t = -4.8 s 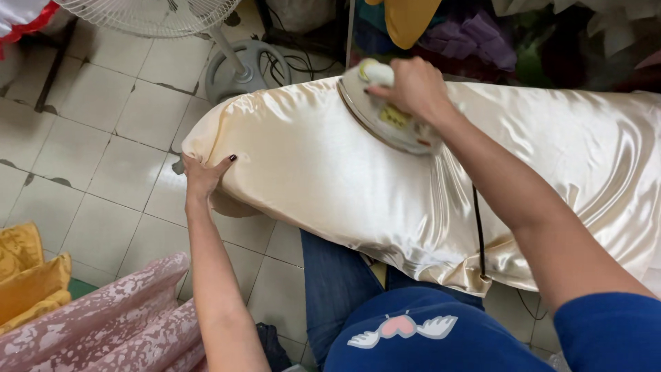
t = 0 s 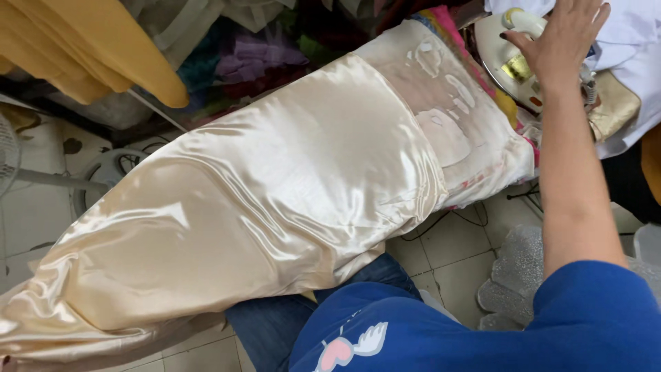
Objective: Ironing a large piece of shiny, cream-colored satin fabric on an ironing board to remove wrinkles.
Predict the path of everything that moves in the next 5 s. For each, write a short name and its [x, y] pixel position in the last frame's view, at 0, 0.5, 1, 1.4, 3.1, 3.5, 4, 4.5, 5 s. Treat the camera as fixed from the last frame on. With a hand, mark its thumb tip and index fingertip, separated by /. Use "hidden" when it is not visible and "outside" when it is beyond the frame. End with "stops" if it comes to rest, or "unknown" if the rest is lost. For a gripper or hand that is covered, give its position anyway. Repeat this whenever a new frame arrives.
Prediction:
white electric iron: [527, 64] [527, 64] [527, 64] [527, 64] [527, 64] [529, 71] [552, 73] [470, 145] [418, 80]
cream satin fabric: hidden [217, 228] [219, 202] [210, 221] [282, 200] [284, 204] [287, 203] [280, 206] [272, 210]
right hand: [508, 30]/outside [391, 101]/[398, 111] [372, 14]/[368, 12] [364, 99]/[379, 100] [512, 158]/[531, 152] [528, 36]/[562, 29] [551, 34]/[593, 14] [459, 119]/[495, 129] [401, 46]/[440, 43]

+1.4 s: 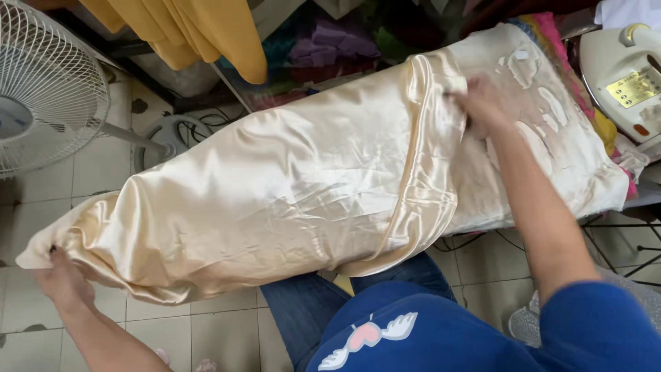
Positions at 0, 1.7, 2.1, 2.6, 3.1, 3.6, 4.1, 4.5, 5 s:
white electric iron: [628, 83] [628, 83] [632, 87] outside [555, 154] [505, 80] [551, 186] [519, 109] [503, 119]
cream satin fabric: [279, 186] [333, 182] [337, 185] [340, 185] [333, 187] [325, 189] [327, 188] [328, 189] [321, 189]
left hand: [54, 254]/[40, 249] [81, 236]/[78, 235] [154, 227]/[127, 236] [163, 225]/[134, 239] [165, 224]/[138, 237] [163, 225]/[135, 238] stops
right hand: [447, 91]/[462, 94] [599, 174]/[623, 171] [641, 48]/outside outside [551, 124]/[590, 140] [496, 42]/[539, 43] [550, 155]/[588, 179] [511, 76]/[547, 101] [494, 86]/[520, 107]

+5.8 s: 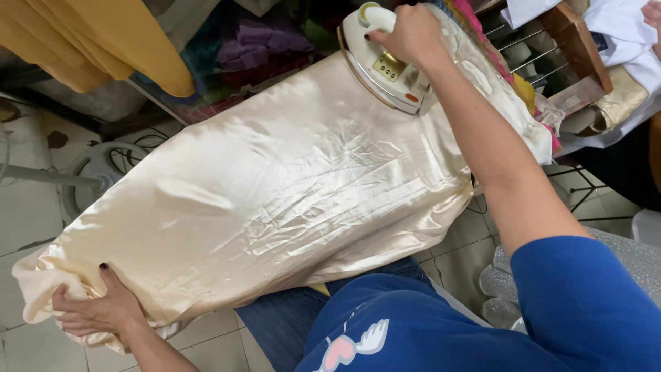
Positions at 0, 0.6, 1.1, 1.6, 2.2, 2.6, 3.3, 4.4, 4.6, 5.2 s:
white electric iron: [384, 60] [412, 171] [350, 100] [362, 184] [311, 139] [299, 162] [256, 195] [180, 260] [146, 270] [230, 278]
cream satin fabric: [281, 188] [280, 184] [265, 192] [272, 186] [262, 191] [259, 197] [256, 202] [268, 192] [275, 194] [267, 191]
left hand: [103, 268]/[65, 291] [100, 269]/[64, 292] [97, 270]/[61, 290] [98, 271]/[60, 291] [95, 269]/[56, 289] [95, 272]/[56, 293] [92, 269]/[51, 292] [28, 311]/[27, 310] [1, 333]/[21, 319] [105, 284]/[49, 305]
right hand: [370, 34]/[400, 34] [403, 161]/[433, 152] [331, 95]/[358, 73] [357, 197]/[361, 170] [303, 143]/[317, 122] [297, 173]/[290, 152] [245, 213]/[256, 184] [169, 281]/[165, 251] [131, 295]/[129, 264] [228, 302]/[228, 271]

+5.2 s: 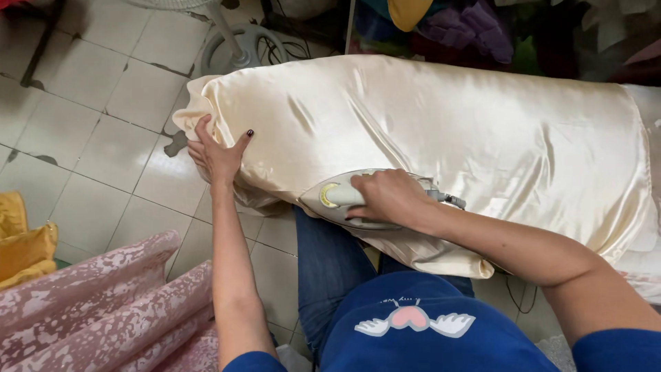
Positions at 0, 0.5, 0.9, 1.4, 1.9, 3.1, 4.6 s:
white electric iron: [364, 199] [312, 141] [355, 195] [346, 198] [347, 202] [369, 194] [416, 150]
left hand: [251, 135]/[209, 120] [217, 123]/[201, 124] [245, 142]/[206, 124] [242, 142]/[200, 125] [243, 142]/[202, 125] [244, 141]/[203, 126] [245, 137]/[204, 124]
right hand: [352, 216]/[363, 193] [287, 145]/[304, 125] [339, 208]/[348, 184] [331, 210]/[343, 186] [316, 208]/[344, 187] [348, 203]/[370, 181] [388, 146]/[418, 140]

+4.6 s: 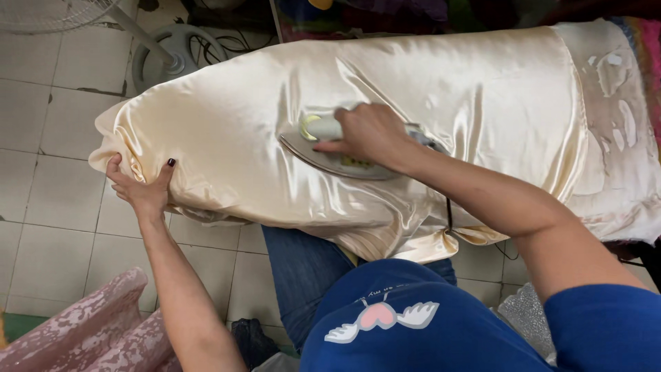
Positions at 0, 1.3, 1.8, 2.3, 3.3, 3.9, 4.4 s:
white electric iron: [346, 143] [576, 146] [552, 77] [554, 122] [558, 133] [527, 97] [511, 185]
cream satin fabric: [346, 143] [336, 147] [335, 138] [333, 140] [336, 141] [335, 140] [333, 134]
left hand: [170, 162]/[120, 158] [161, 167]/[107, 175] [158, 159]/[97, 171] [158, 157]/[113, 171] [158, 157]/[117, 172] [158, 158]/[111, 177] [158, 158]/[116, 174]
right hand: [316, 145]/[347, 131] [585, 110]/[611, 140] [556, 35]/[588, 60] [557, 83]/[586, 102] [566, 92]/[596, 120] [517, 71]/[545, 80] [497, 170]/[528, 174]

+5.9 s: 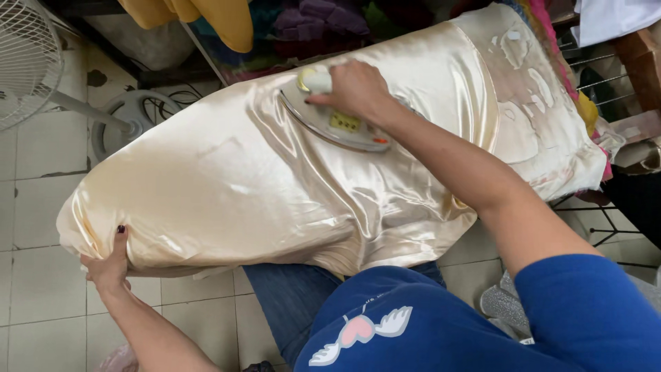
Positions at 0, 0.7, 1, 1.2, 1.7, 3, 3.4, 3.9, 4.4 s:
white electric iron: [338, 110] [383, 111] [426, 107] [428, 144] [407, 211] [364, 213] [328, 142] [298, 142] [330, 191]
left hand: [123, 228]/[82, 255] [123, 228]/[84, 255] [124, 227]/[83, 256] [123, 228]/[86, 254] [121, 228]/[84, 255] [121, 228]/[80, 255] [115, 229]/[87, 249] [110, 231]/[91, 246] [108, 233]/[93, 246]
right hand: [305, 101]/[341, 97] [357, 94]/[389, 93] [404, 89]/[432, 85] [415, 140]/[426, 129] [397, 233]/[415, 208] [357, 244]/[372, 215] [307, 149]/[331, 129] [277, 153]/[293, 130] [324, 215]/[339, 190]

